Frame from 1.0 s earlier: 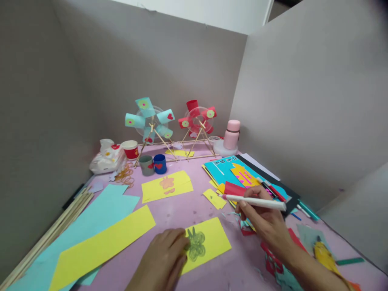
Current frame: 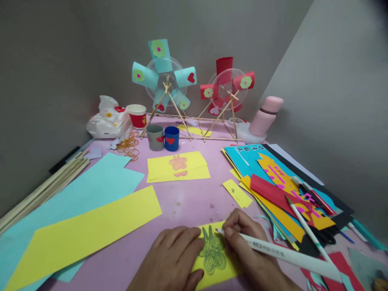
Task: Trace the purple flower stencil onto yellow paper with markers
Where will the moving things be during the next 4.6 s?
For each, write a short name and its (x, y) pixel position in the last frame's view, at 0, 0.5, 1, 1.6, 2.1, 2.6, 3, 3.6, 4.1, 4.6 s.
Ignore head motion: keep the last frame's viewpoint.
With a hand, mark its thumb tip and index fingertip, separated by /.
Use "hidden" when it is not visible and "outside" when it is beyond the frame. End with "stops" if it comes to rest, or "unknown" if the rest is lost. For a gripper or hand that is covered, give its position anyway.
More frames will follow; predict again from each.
white marker with pink tip: (276, 251) (268, 250) (266, 254) (265, 255) (266, 254) (265, 254) (265, 255) (265, 256) (270, 251) (262, 259)
right hand: (223, 227)/(229, 240) (219, 233)/(224, 242) (217, 233)/(222, 243) (218, 234)/(222, 245) (217, 233)/(223, 242) (217, 233)/(223, 243) (218, 235)/(223, 246) (218, 235)/(222, 245) (219, 229)/(227, 235) (215, 240)/(221, 248)

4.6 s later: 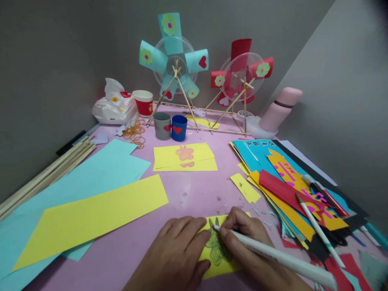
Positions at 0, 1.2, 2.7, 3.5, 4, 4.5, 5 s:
white marker with pink tip: (274, 255) (273, 255) (280, 250) (290, 248) hidden (342, 228) (256, 207)
left hand: (208, 254)/(213, 238) (209, 255)/(213, 237) (201, 257)/(212, 237) (204, 254)/(208, 229) (176, 216)/(173, 208) (196, 241)/(197, 234) (203, 257)/(210, 247)
right hand: (222, 232)/(229, 240) (220, 233)/(227, 241) (227, 229)/(236, 236) (233, 219)/(241, 230) (380, 249)/(331, 228) unknown

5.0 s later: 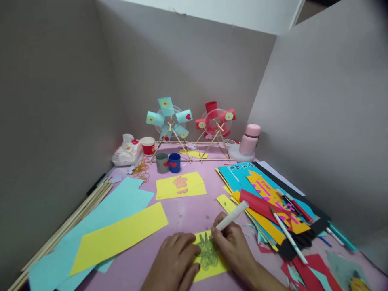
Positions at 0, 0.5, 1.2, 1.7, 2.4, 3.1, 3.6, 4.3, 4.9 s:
white marker with pink tip: (230, 218) (227, 219) (227, 221) (226, 221) (226, 226) (238, 220) (260, 271) (264, 276) (267, 272)
left hand: (197, 263)/(202, 255) (197, 266)/(206, 255) (199, 266)/(208, 255) (198, 268)/(208, 255) (200, 268)/(209, 254) (199, 266)/(207, 253) (180, 235)/(180, 236) (178, 237)/(175, 237) (192, 250)/(178, 242)
right hand: (209, 227)/(217, 235) (207, 227)/(217, 239) (208, 228)/(217, 240) (208, 230)/(216, 240) (206, 232)/(212, 243) (213, 221)/(216, 231) (244, 247)/(234, 244) (248, 246)/(237, 242) (245, 247)/(242, 233)

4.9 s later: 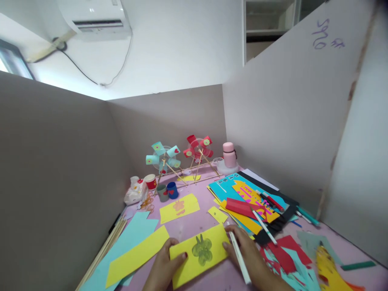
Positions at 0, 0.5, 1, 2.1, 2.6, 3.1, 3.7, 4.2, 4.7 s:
white marker with pink tip: (238, 255) (247, 246) (255, 238) (236, 254) (235, 251) (237, 256) stops
white marker with green tip and teal band: (264, 227) (264, 227) (264, 227) (264, 227) (264, 227) (259, 217) (222, 219) (204, 238) (209, 245)
yellow paper with green butterfly drawing: (201, 251) (205, 250) (210, 248) (205, 245) (222, 239) (222, 239) (222, 239) hidden hidden
yellow paper with pink outlined butterfly drawing: (179, 206) (179, 206) (179, 206) (179, 205) (176, 194) (181, 216) (191, 257) (189, 260) (189, 260)

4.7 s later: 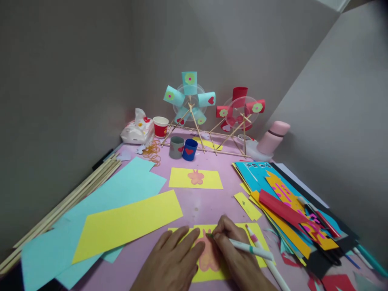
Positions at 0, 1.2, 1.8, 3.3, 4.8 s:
left hand: (191, 258)/(204, 247) (190, 260)/(206, 245) (190, 262)/(204, 246) (183, 261)/(206, 247) (183, 262)/(206, 247)

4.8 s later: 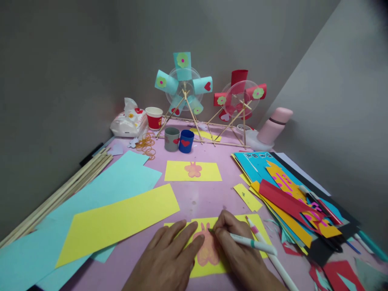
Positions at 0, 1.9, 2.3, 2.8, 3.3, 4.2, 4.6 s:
white marker with green tip and teal band: (246, 241) (251, 231) (252, 231) (277, 248) (307, 269) (244, 253) (242, 253)
yellow paper with solid pink butterfly drawing: (193, 171) (193, 171) (191, 169) (193, 150) (206, 249) (206, 255) (206, 255)
left hand: (179, 257)/(204, 242) (177, 245)/(190, 222) (184, 166)/(181, 158) (182, 155)/(178, 154) (180, 245)/(189, 229) (191, 259)/(202, 248) (192, 258)/(203, 248)
right hand: (219, 229)/(219, 239) (225, 219)/(226, 227) (230, 221)/(231, 229) (247, 216)/(247, 223) (261, 222)/(260, 227) (216, 236)/(216, 247) (214, 236)/(214, 245)

